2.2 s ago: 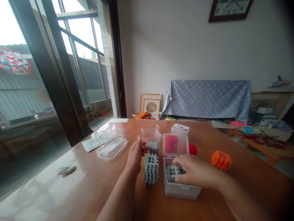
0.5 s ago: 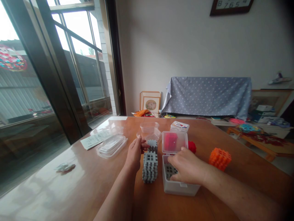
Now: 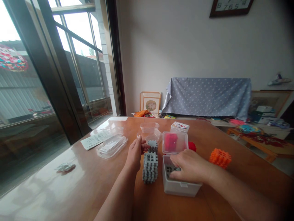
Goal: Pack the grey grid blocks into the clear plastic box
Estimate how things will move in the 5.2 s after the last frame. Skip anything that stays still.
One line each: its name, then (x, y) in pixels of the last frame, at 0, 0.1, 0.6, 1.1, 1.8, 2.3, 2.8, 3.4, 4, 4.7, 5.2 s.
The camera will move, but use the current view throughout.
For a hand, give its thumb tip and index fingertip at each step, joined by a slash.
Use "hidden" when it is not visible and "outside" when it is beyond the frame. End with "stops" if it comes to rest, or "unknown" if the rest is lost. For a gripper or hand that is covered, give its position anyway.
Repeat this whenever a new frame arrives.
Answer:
grey grid block: (151, 158) (151, 158) (151, 158) (151, 157) (173, 168) (174, 170) (172, 170) hidden hidden hidden hidden
grey grid block: hidden hidden hidden hidden (151, 159) (151, 159) (151, 159) (151, 159) (172, 157) (182, 170) (182, 170)
right hand: (173, 173)/(177, 167) (174, 165)/(178, 164) (156, 167)/(154, 152) (155, 165)/(154, 155) (178, 175)/(177, 167) (177, 177)/(173, 167) (175, 171)/(176, 166) (154, 168)/(152, 156) (175, 164)/(173, 154) (189, 178)/(185, 166) (187, 173)/(181, 166)

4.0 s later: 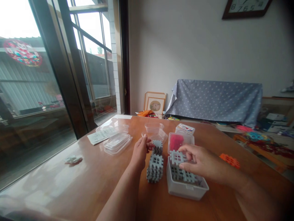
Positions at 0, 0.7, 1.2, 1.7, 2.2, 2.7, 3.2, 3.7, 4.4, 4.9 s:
grey grid block: (178, 158) (187, 172) (188, 172) (189, 172) (191, 172) (191, 172) hidden hidden hidden hidden
grey grid block: (156, 161) (156, 161) (156, 161) (156, 161) (156, 161) (156, 161) (156, 160) (161, 158) (180, 168) (180, 169)
right hand: (182, 165)/(179, 155) (195, 180)/(191, 168) (193, 175)/(187, 168) (191, 180)/(185, 170) (200, 161)/(198, 157) (198, 155)/(195, 149) (162, 169)/(161, 156) (167, 165)/(166, 156) (185, 176)/(179, 164) (185, 173)/(181, 164)

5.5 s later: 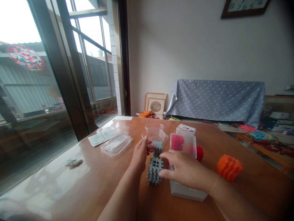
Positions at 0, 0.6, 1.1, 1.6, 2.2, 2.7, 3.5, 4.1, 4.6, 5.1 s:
grey grid block: (156, 164) (173, 158) (180, 170) (179, 170) (180, 171) (180, 170) (180, 171) (180, 171) (180, 171) hidden
grey grid block: hidden (156, 165) (156, 165) (156, 165) (156, 165) (156, 165) (156, 165) (156, 164) (155, 164) (183, 161)
left hand: (148, 136)/(151, 143) (148, 136)/(151, 143) (149, 137)/(152, 143) (149, 137)/(152, 144) (149, 137)/(152, 144) (149, 137)/(152, 143) (148, 138)/(149, 142) (153, 172)/(159, 155) (150, 173)/(159, 159) (186, 172)/(188, 159)
right hand: (161, 173)/(161, 162) (176, 165)/(175, 154) (185, 179)/(180, 165) (185, 179)/(181, 167) (186, 178)/(179, 168) (186, 177)/(179, 164) (206, 154)/(205, 163) (204, 155)/(201, 161) (203, 155)/(201, 162) (204, 153)/(203, 161)

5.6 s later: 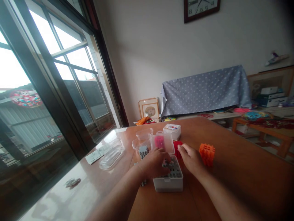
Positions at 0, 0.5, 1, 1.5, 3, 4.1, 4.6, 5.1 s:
grey grid block: (166, 165) (166, 167) (166, 166) hidden hidden hidden (160, 169) (160, 169)
left hand: (168, 173)/(170, 164) (169, 177)/(171, 167) (165, 171)/(172, 170) (167, 171)/(173, 172) (174, 176)/(175, 143) (177, 178)/(172, 141) (135, 157)/(135, 149) (133, 177)/(137, 161)
right hand: (179, 146)/(181, 154) (179, 146)/(180, 154) (178, 146)/(180, 154) (179, 147)/(180, 154) (176, 147)/(175, 150) (175, 152)/(177, 158) stops

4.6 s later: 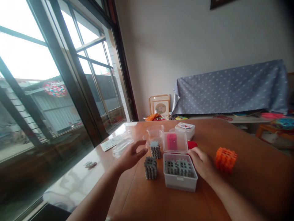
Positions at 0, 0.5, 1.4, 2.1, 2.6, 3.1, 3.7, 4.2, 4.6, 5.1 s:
grey grid block: (150, 161) (149, 162) (168, 153) (182, 163) (181, 163) (184, 163) stops
grey grid block: hidden hidden hidden (148, 160) (148, 160) (148, 160) (151, 162) (155, 156) (172, 163) (172, 164)
left hand: (148, 150)/(148, 142) (145, 169)/(148, 155) (166, 160)/(167, 152) (183, 171)/(183, 162) (183, 171)/(183, 163) (179, 164)/(181, 163) (149, 169)/(154, 157) (154, 162)/(159, 153) (173, 171)/(175, 161) (171, 172)/(173, 164)

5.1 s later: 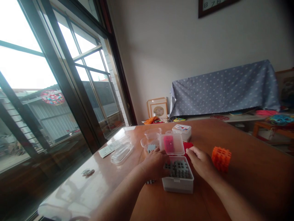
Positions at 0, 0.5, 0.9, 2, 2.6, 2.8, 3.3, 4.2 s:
grey grid block: hidden hidden (149, 167) (177, 163) (179, 165) (180, 166) stops
left hand: (168, 174)/(170, 166) (165, 168)/(167, 163) (146, 170)/(149, 160) (177, 171)/(178, 161) (181, 173)/(181, 164) (182, 173)/(181, 166) (169, 160)/(170, 158) (149, 170)/(151, 160)

